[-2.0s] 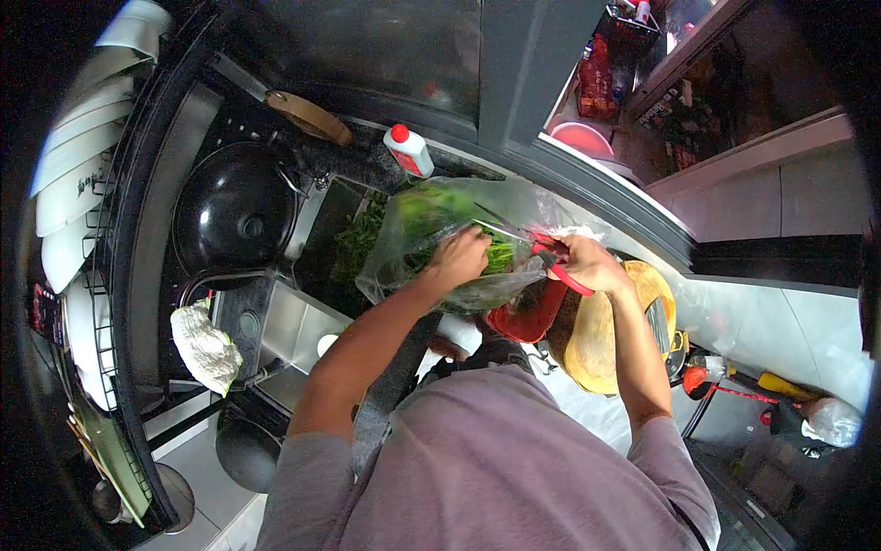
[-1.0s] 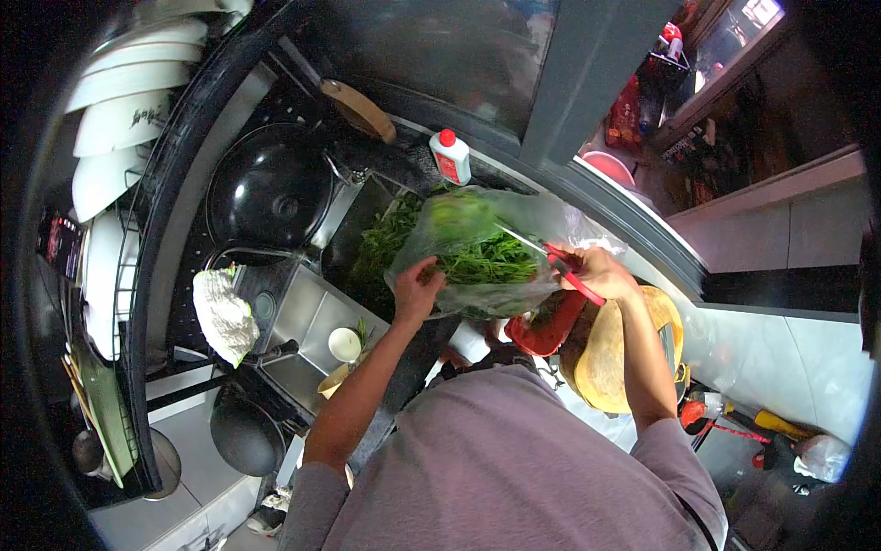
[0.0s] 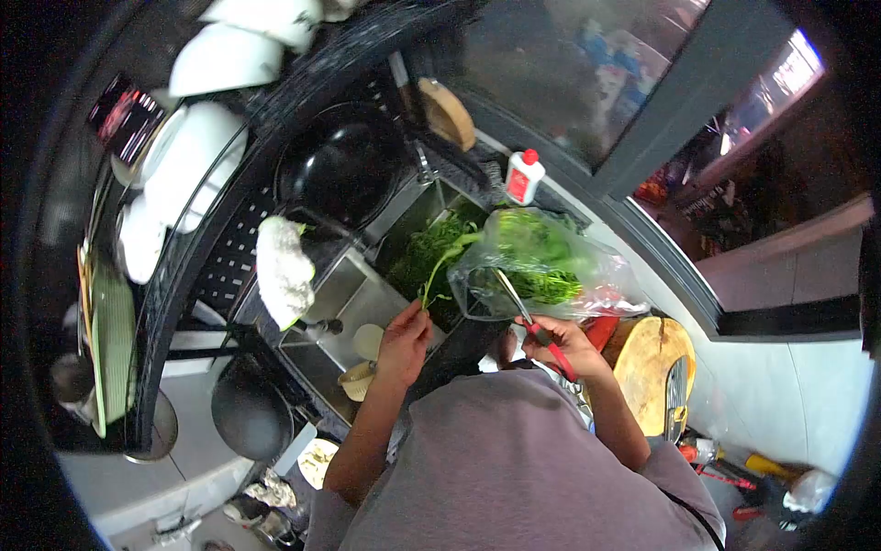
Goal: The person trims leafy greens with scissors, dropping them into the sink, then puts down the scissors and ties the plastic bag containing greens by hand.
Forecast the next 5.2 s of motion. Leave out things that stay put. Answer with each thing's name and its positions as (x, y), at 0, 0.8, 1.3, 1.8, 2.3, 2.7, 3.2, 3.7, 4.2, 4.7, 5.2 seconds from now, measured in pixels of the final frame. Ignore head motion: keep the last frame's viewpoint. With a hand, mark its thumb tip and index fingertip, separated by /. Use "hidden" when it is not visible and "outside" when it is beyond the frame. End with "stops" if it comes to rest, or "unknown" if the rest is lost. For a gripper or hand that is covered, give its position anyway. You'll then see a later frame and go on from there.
red-handled scissors: (531, 326) (439, 319) (444, 329) (447, 317) (448, 326) (455, 327) (449, 329) (532, 366) (634, 406) (643, 386) (637, 401)
leafy green stem: (439, 264) (386, 280) (383, 300) (391, 302) (399, 297) (396, 301) hidden hidden hidden hidden hidden
left hand: (418, 313)/(420, 301) (384, 342)/(386, 332) (383, 334)/(380, 321) (391, 324)/(386, 311) (396, 317)/(386, 303) (394, 313)/(382, 298) (401, 311)/(385, 295) (489, 350)/(490, 341) (570, 382)/(593, 372) (576, 394)/(590, 383) (400, 264)/(382, 240)
right hand: (527, 351)/(520, 323) (460, 343)/(444, 311) (450, 353)/(449, 322) (452, 343)/(455, 314) (457, 348)/(453, 320) (459, 349)/(460, 323) (455, 348)/(455, 330) (539, 377)/(533, 357) (633, 410)/(639, 402) (636, 403)/(656, 390) (616, 364)/(636, 340)

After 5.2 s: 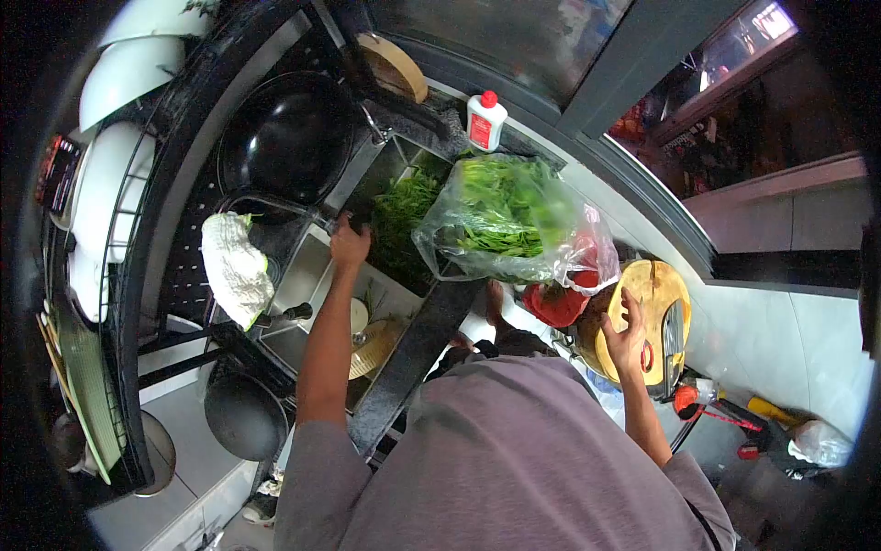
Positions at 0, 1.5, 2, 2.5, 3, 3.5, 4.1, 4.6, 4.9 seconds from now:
clear plastic bag of greens: (509, 220) (514, 224) (542, 217) (500, 229) (487, 225) (498, 235) (525, 227) (526, 225) (536, 220)
swivel faucet: (293, 313) (293, 313) (293, 313) (293, 313) (293, 313) (293, 313) (307, 293) (377, 171) (372, 175)
white dishcloth with green edge: (237, 269) (237, 269) (237, 269) (237, 269) (237, 269) (237, 269) (244, 263) (303, 170) (302, 165)
left hand: (364, 232)/(342, 210) (419, 234)/(423, 241) (445, 221)/(443, 184) (543, 283)/(543, 267) (504, 277)/(508, 259) (437, 311)/(411, 289) (310, 294)/(306, 290) (395, 162)/(386, 171) (428, 212)/(422, 222)
right hand: (607, 317)/(626, 290) (650, 216)/(638, 225) (709, 180)/(694, 175) (520, 319)/(522, 294) (501, 291)/(491, 259) (592, 242)/(585, 234) (651, 212)/(642, 204) (651, 247)/(647, 246) (662, 270)/(660, 263)

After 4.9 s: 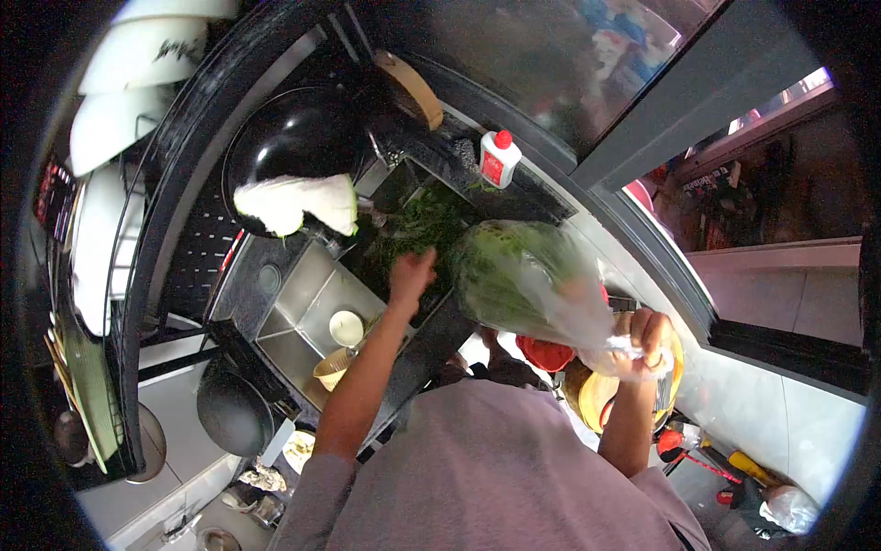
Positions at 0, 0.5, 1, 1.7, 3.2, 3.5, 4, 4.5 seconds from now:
clear plastic bag of greens: (531, 282) (548, 270) (548, 269) (512, 315) (385, 408) (411, 383) (421, 382) (423, 365)
left hand: (429, 249)/(423, 256) (506, 197)/(482, 180) (474, 208)/(471, 206) (425, 275)/(422, 266) (476, 422)/(478, 389) (425, 376)/(446, 373) (425, 429)/(432, 416) (434, 428)/(450, 408)
right hand: (645, 366)/(647, 353) (648, 369)/(644, 370) (653, 353)/(645, 357) (605, 295)/(585, 276) (388, 416)/(386, 404) (450, 407)/(451, 381) (442, 437)/(434, 426) (445, 391)/(439, 370)

